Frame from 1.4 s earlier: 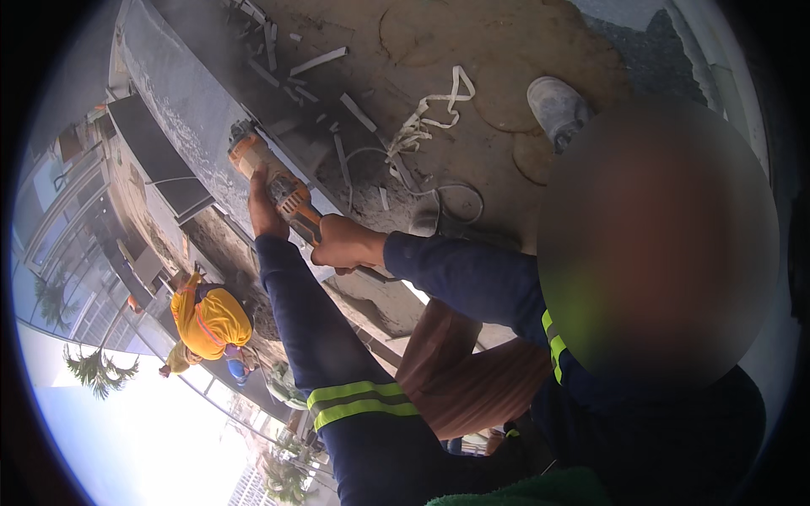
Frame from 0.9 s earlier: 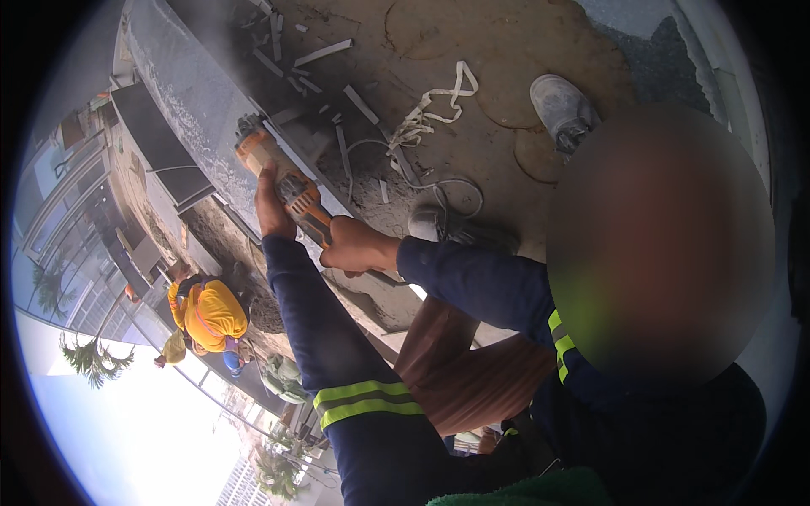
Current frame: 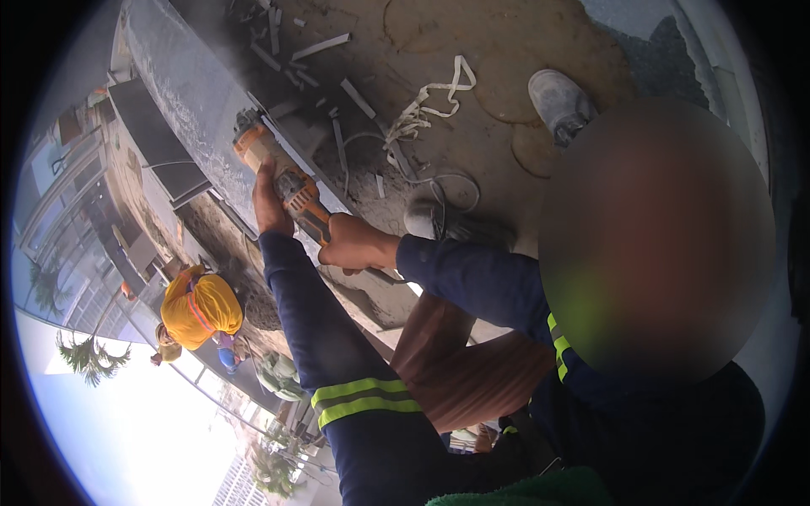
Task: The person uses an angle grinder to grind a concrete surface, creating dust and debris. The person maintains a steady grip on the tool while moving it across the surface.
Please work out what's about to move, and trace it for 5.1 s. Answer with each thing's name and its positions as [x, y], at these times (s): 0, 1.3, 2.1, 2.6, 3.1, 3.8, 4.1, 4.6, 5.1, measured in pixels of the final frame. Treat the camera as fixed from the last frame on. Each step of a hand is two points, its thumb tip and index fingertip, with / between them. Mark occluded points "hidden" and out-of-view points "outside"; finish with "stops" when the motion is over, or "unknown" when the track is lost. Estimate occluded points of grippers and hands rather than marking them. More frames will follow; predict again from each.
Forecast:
orange and gray angle grinder: [281, 172] [288, 178] [290, 181] [276, 166] [279, 167] [288, 174] [290, 182] stops
left hand: [264, 159]/[280, 158] [273, 168]/[288, 163] [276, 174]/[290, 168] [262, 155]/[279, 154] [267, 157]/[283, 154] [277, 168]/[296, 166] [274, 175]/[295, 174] [278, 181]/[297, 178] [279, 181]/[296, 176]
right hand: [326, 257]/[333, 250] [337, 265]/[344, 256] [339, 269]/[346, 264] [320, 248]/[327, 243] [322, 249]/[329, 244] [334, 262]/[341, 251] [333, 269]/[342, 261] [340, 273]/[347, 267] [339, 275]/[348, 260]

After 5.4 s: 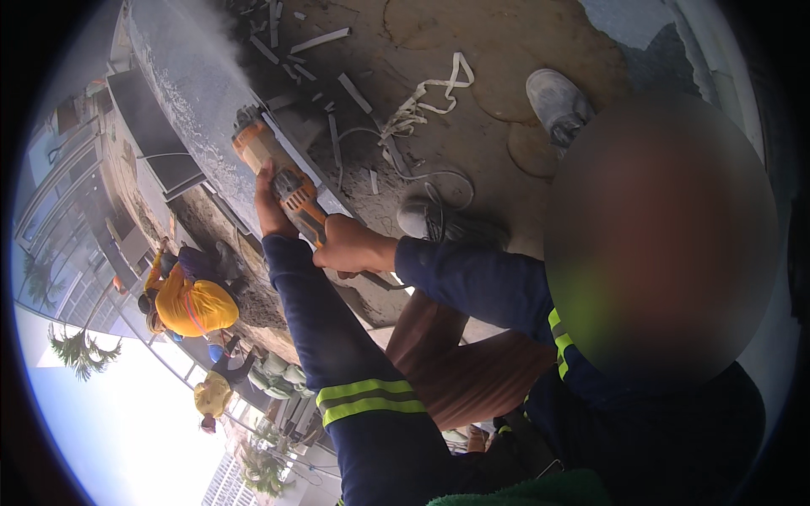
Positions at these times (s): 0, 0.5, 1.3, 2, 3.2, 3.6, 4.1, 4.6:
orange and gray angle grinder: [278, 168] [273, 161] [276, 166] [284, 175] [288, 183] [294, 186] [293, 188] [283, 175]
left hand: [263, 163]/[284, 162] [256, 153]/[280, 155] [259, 157]/[282, 158] [271, 170]/[290, 167] [275, 177]/[294, 175] [279, 180]/[298, 179] [278, 182]/[297, 178] [267, 169]/[286, 166]
right hand: [320, 259]/[329, 253] [310, 247]/[318, 241] [313, 251]/[322, 245] [328, 266]/[337, 254] [334, 273]/[343, 266] [338, 274]/[346, 271] [341, 279]/[349, 276] [324, 263]/[332, 257]

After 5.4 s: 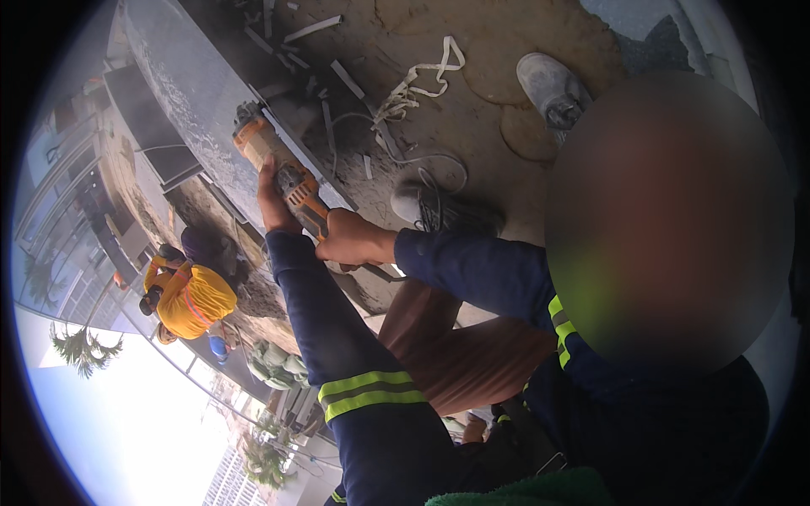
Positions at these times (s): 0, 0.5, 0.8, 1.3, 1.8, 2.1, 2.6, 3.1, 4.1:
orange and gray angle grinder: [280, 166] [277, 156] [281, 162] [283, 166] [277, 156] [281, 164] [288, 172] [294, 180] [281, 162]
left hand: [267, 159]/[285, 156] [263, 148]/[283, 148] [268, 156]/[289, 157] [271, 161]/[290, 159] [267, 150]/[286, 150] [271, 158]/[288, 156] [277, 167]/[295, 163] [281, 173]/[299, 170] [269, 156]/[288, 153]
right hand: [324, 252]/[332, 248] [314, 242]/[322, 237] [323, 250]/[331, 244] [326, 254]/[334, 247] [316, 242]/[324, 236] [324, 251]/[333, 248] [334, 260]/[342, 255] [341, 265]/[350, 261] [320, 246]/[328, 243]

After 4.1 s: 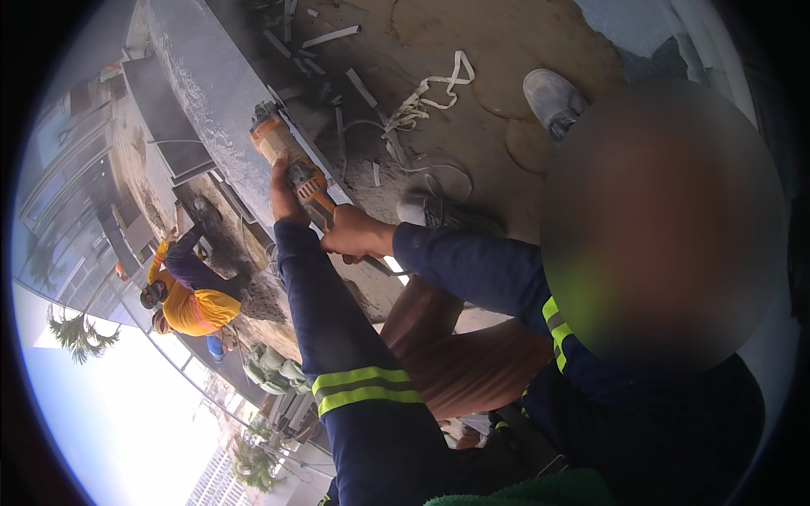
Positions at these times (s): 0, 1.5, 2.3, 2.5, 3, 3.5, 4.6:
orange and gray angle grinder: [292, 162] [309, 189] [295, 165] [293, 164] [306, 184] [311, 194] [297, 170]
left hand: [281, 155]/[299, 155] [296, 179]/[314, 180] [284, 155]/[300, 156] [283, 153]/[298, 153] [294, 174]/[312, 177] [300, 186]/[319, 188] [287, 162]/[305, 162]
right hand: [325, 246]/[333, 243] [346, 274]/[355, 271] [326, 249]/[333, 244] [325, 249]/[332, 246] [339, 271]/[347, 265] [349, 280]/[357, 277] [329, 255]/[336, 252]

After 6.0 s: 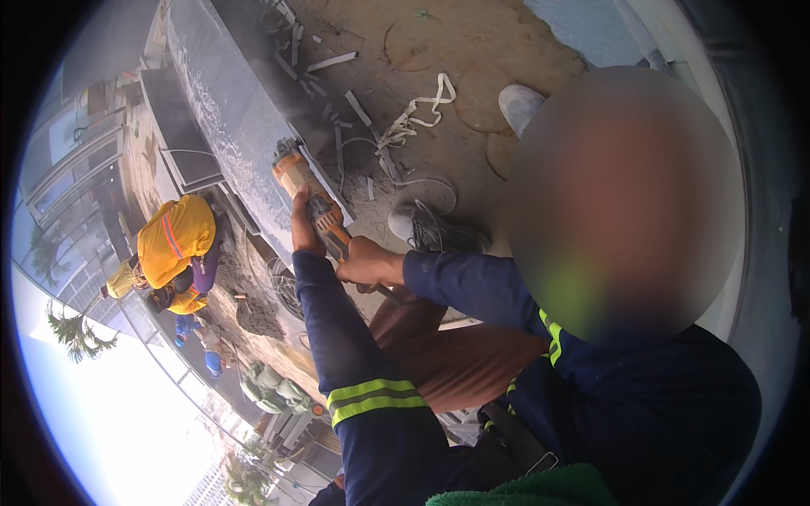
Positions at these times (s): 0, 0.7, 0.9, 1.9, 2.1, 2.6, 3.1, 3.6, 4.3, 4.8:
orange and gray angle grinder: [311, 196] [300, 180] [299, 178] [304, 184] [304, 182] [307, 169] [337, 197] [387, 192] [345, 190] [313, 186]
left hand: [301, 187]/[319, 193] [290, 171]/[307, 175] [290, 169]/[306, 172] [294, 174]/[312, 180] [295, 171]/[310, 173] [303, 160]/[319, 157] [333, 206]/[340, 164] [385, 206]/[392, 161] [417, 259]/[403, 247] [357, 242]/[354, 239]
right hand: [339, 277]/[346, 271] [325, 256]/[331, 253] [323, 253]/[329, 251] [329, 261]/[335, 258] [326, 255]/[332, 254] [336, 264]/[346, 264] [363, 180]/[354, 174] [360, 175]/[334, 165] [318, 151]/[311, 168] [304, 169]/[303, 174]

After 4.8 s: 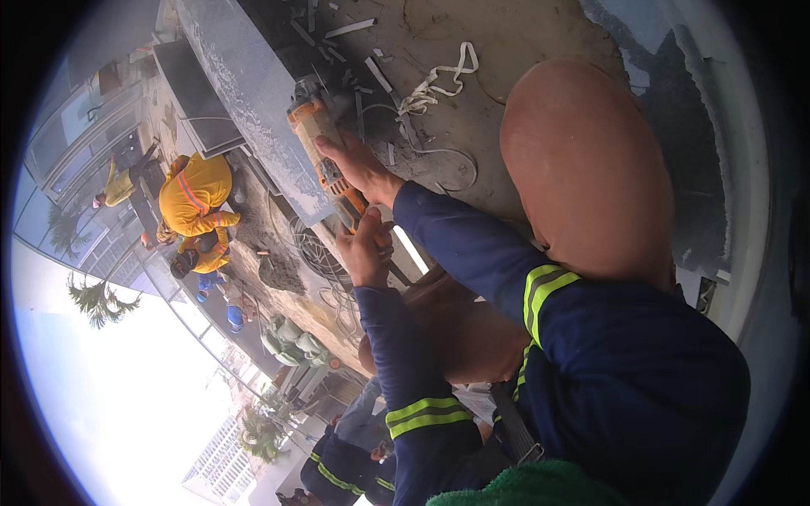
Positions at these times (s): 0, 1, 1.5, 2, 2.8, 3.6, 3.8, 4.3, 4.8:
left hand: [371, 209]/[368, 205] [353, 199]/[357, 200] [355, 201]/[355, 206] [361, 206]/[357, 207] [370, 215]/[364, 215] [375, 219]/[368, 216] [374, 219]/[366, 214] [369, 211]/[361, 205] [361, 206]/[354, 202]
right hand: [318, 138]/[319, 141] [307, 144]/[311, 140] [307, 147]/[312, 144] [313, 150]/[317, 147] [319, 156]/[320, 156] [324, 162]/[325, 160] [325, 161]/[327, 158] [322, 150]/[323, 150] [312, 150]/[313, 151]

